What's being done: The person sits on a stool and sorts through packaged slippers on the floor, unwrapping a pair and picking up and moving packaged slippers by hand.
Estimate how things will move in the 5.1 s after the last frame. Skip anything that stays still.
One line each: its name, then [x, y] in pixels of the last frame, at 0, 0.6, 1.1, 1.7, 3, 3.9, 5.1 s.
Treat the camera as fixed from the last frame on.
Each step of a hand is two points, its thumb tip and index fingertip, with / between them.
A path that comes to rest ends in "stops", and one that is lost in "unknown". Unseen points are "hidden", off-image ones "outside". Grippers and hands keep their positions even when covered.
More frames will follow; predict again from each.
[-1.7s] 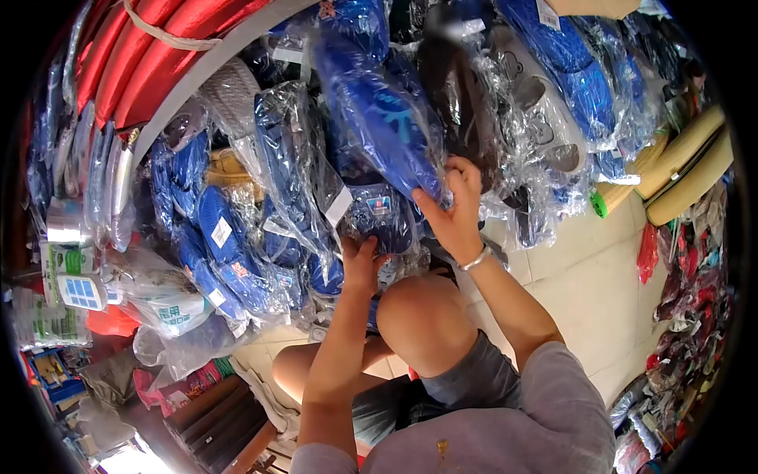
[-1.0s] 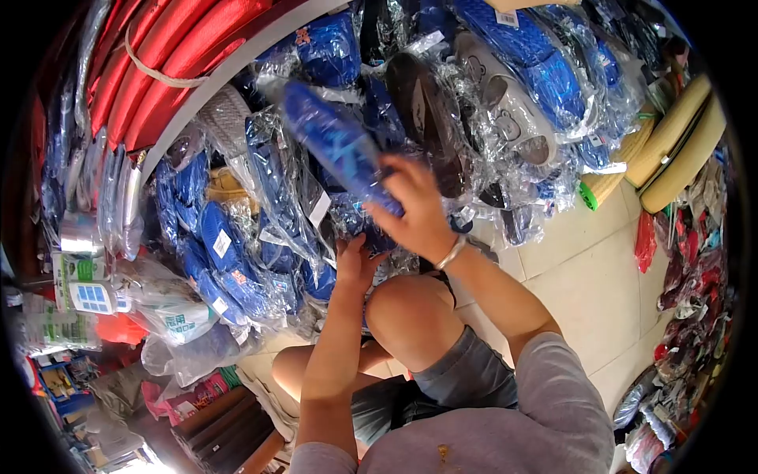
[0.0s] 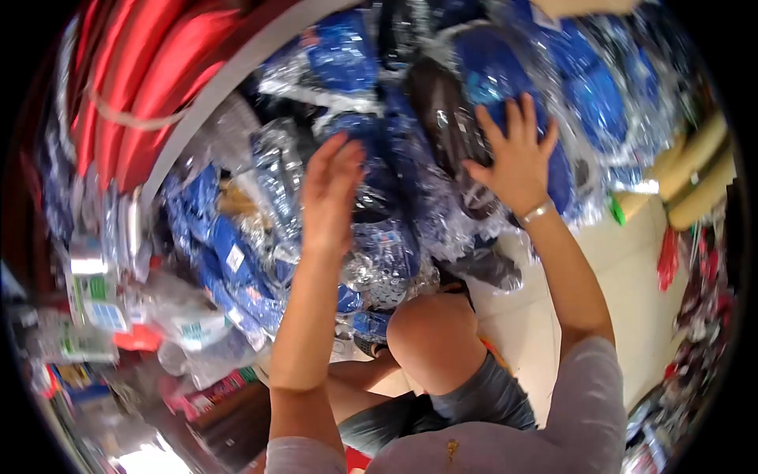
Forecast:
bagged blue slippers with teal print: [509, 101] hidden hidden hidden [481, 144] stops
bagged navy slippers with square logo: [294, 265] [294, 265] [294, 265] [294, 265] [294, 265] [291, 329] [339, 177]
bagged blue slides with bear and white label: [245, 274] [245, 274] [245, 274] [245, 274] [245, 274] [231, 291] [206, 306]
left hand: [349, 160]/[342, 139] [287, 459]/[275, 451] [359, 471]/outside [353, 471]/outside [261, 321]/[275, 313] [232, 332]/[236, 318] [223, 341]/[223, 329]
right hand: [474, 161]/[484, 110] [411, 326]/[413, 295] [324, 380]/[306, 372] [333, 362]/[327, 351] [383, 295]/[384, 288] [284, 349]/[286, 341] [270, 277]/[277, 279]

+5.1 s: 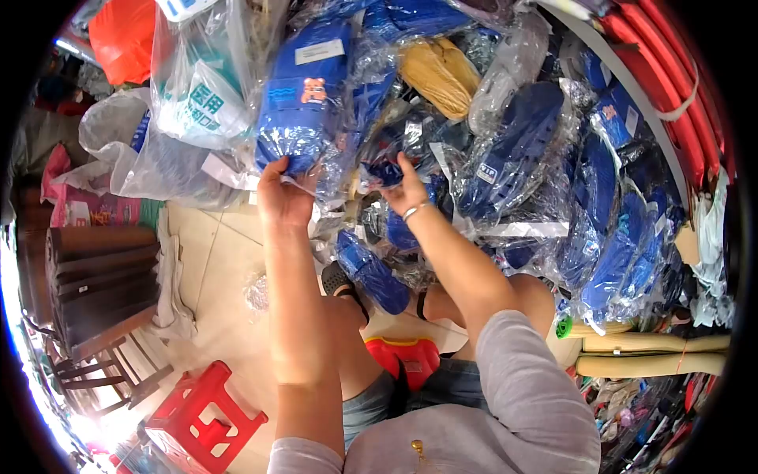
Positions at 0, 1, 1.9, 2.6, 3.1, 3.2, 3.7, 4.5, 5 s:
bagged blue slides with bear and white label: [303, 95] [299, 111] [310, 109] [419, 106] [439, 118] [441, 114] [439, 112] [452, 115] [470, 122]
bagged yellow slippers: [439, 76] [438, 73] [451, 112] [421, 117] [401, 122] stops
bagged gray bear slippers: [509, 71] [509, 71] [509, 71] [509, 71] [509, 71] [509, 71] [509, 71] [576, 75] [531, 54]
left hand: [282, 159]/[289, 143] [276, 170]/[279, 156] [290, 166]/[292, 155] [377, 164]/[379, 151] [397, 152]/[389, 142] [402, 152]/[391, 141] [385, 144]/[378, 132] [407, 165]/[398, 128] [448, 172]/[421, 138]
right hand: [401, 151]/[384, 156] [428, 113]/[450, 77] [457, 124]/[479, 109] [476, 154]/[489, 133] [482, 123]/[489, 81] [492, 114]/[496, 70] [467, 128]/[457, 133] [569, 101]/[559, 96] [512, 127]/[516, 108]

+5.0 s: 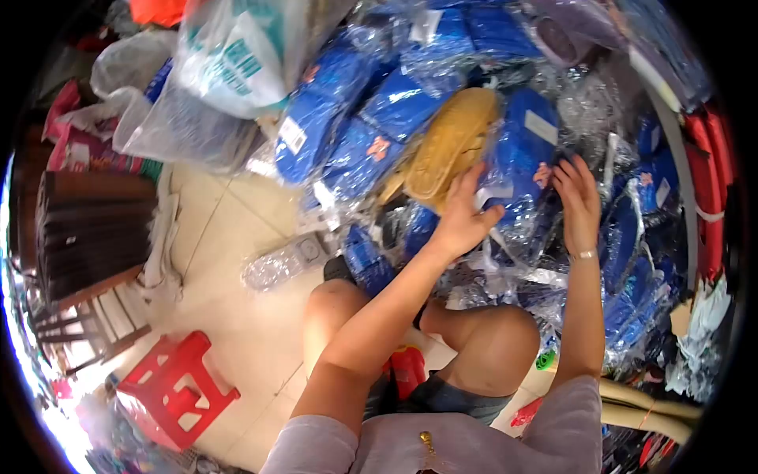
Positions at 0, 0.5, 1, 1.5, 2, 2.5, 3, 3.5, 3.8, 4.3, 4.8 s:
bagged blue slides with barcode sticker: [317, 113] [317, 113] [369, 63] [329, 78] [318, 81] stops
bagged blue slides with white sticker: [436, 38] [436, 38] [436, 38] [436, 38] [431, 39] [436, 117] [434, 123] stops
bagged blue slides with bear charm: [500, 33] [500, 33] [500, 33] [500, 33] [500, 33] [500, 33] [500, 33] [486, 16] [544, 29] [473, 70] [417, 69]
left hand: [498, 209]/[477, 164] [270, 174]/[260, 182] [364, 118]/[362, 122] [311, 130]/[294, 130] [393, 40]/[396, 46] [395, 180]/[388, 184] [423, 30]/[421, 43] [442, 7]/[446, 10] outside [387, 59]/[377, 33] [307, 109]/[332, 101]
right hand: [569, 179]/[575, 159] [506, 353]/[506, 345] [512, 344]/[513, 340] [518, 341]/[520, 336] [525, 339]/[528, 335] [536, 344]/[538, 340] [530, 339]/[534, 333] [537, 331]/[540, 325] [535, 334]/[537, 329] [531, 339]/[533, 332] [524, 340]/[525, 335]

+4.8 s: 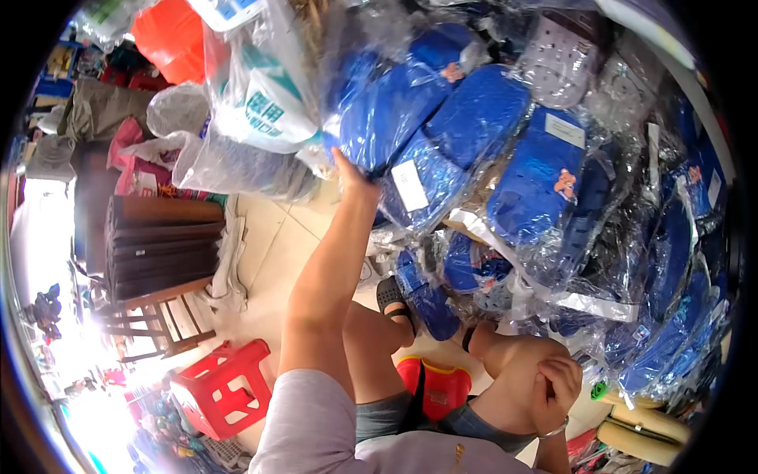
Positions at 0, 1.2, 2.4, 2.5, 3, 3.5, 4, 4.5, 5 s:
bagged blue slides with bear charm: [409, 95] [358, 120] [358, 120] [358, 120] [358, 120] [358, 120] hidden hidden hidden
bagged blue textured slippers: hidden [311, 251] [438, 113] stops
bagged gray bear slippers: hidden hidden [385, 273] [385, 273] [383, 253] [359, 247] [516, 142] [524, 120] [512, 134]
bagged pale gray slippers: [353, 276] [353, 276] [353, 276] [353, 276] [353, 276] hidden hidden hidden [331, 281]
left hand: [330, 145]/[357, 133] [286, 283]/[277, 268] [377, 165]/[419, 167] [367, 187]/[389, 193] [380, 269]/[379, 249] [343, 278]/[332, 245] [490, 219]/[496, 175] [468, 216]/[500, 173] [351, 305]/[339, 278]
right hand: [540, 375]/[541, 370] [522, 372]/[522, 364] [521, 380]/[522, 373] stops

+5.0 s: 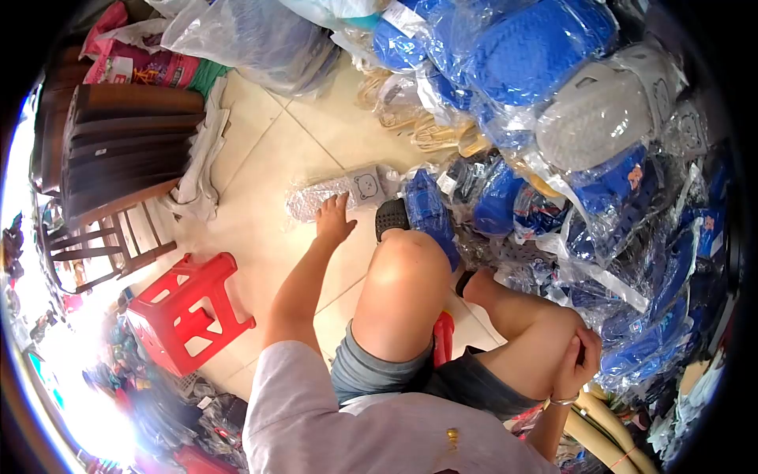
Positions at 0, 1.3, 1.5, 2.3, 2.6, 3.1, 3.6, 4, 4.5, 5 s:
bagged pale gray slippers: [335, 193] outside outside outside stops
bagged dark blue slides: [429, 216] [429, 216] [429, 216] [430, 227] [425, 228] [425, 250] [570, 26] stops
bagged dark gray slippers: hidden hidden hidden hidden hidden hidden hidden hidden [580, 320] [520, 299]
left hand: [353, 225]/[344, 192] [397, 45]/outside [557, 16]/outside [421, 216]/[405, 210] [420, 237]/[414, 240] [405, 262]/[412, 245] outside [495, 154]/[468, 112] [500, 174]/[515, 191] [448, 228]/[424, 188]
right hand: [577, 338]/[578, 331] [568, 333]/[574, 326] [569, 333]/[575, 326] [586, 342]/[588, 336] [590, 340]/[593, 335] [589, 356]/[594, 352] [587, 367]/[592, 361] [601, 362]/[601, 354] [627, 308]/[612, 277] [528, 320]/[532, 330]

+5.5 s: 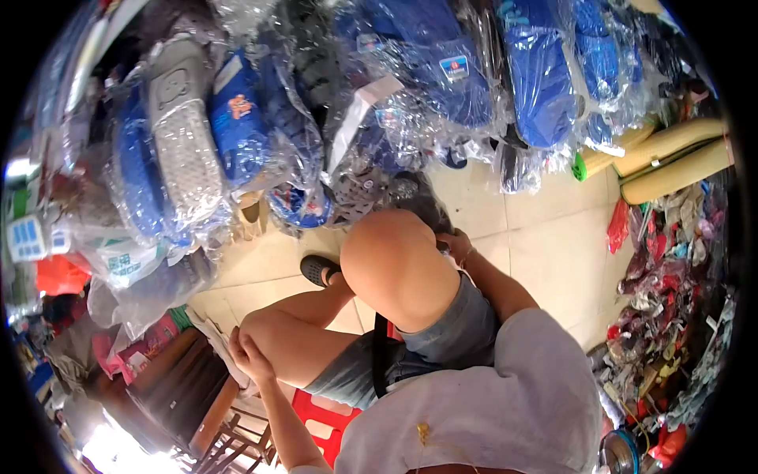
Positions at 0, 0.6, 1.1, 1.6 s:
bagged dark gray slippers: [420, 207] [493, 124] [345, 48] [345, 48]
left hand: [242, 336]/[237, 329] [249, 354]/[240, 345] [269, 384]/[249, 375] [256, 382]/[251, 372]
right hand: [436, 235]/[438, 231] [599, 308]/[621, 265] [350, 284]/[338, 262] [348, 232]/[342, 230]

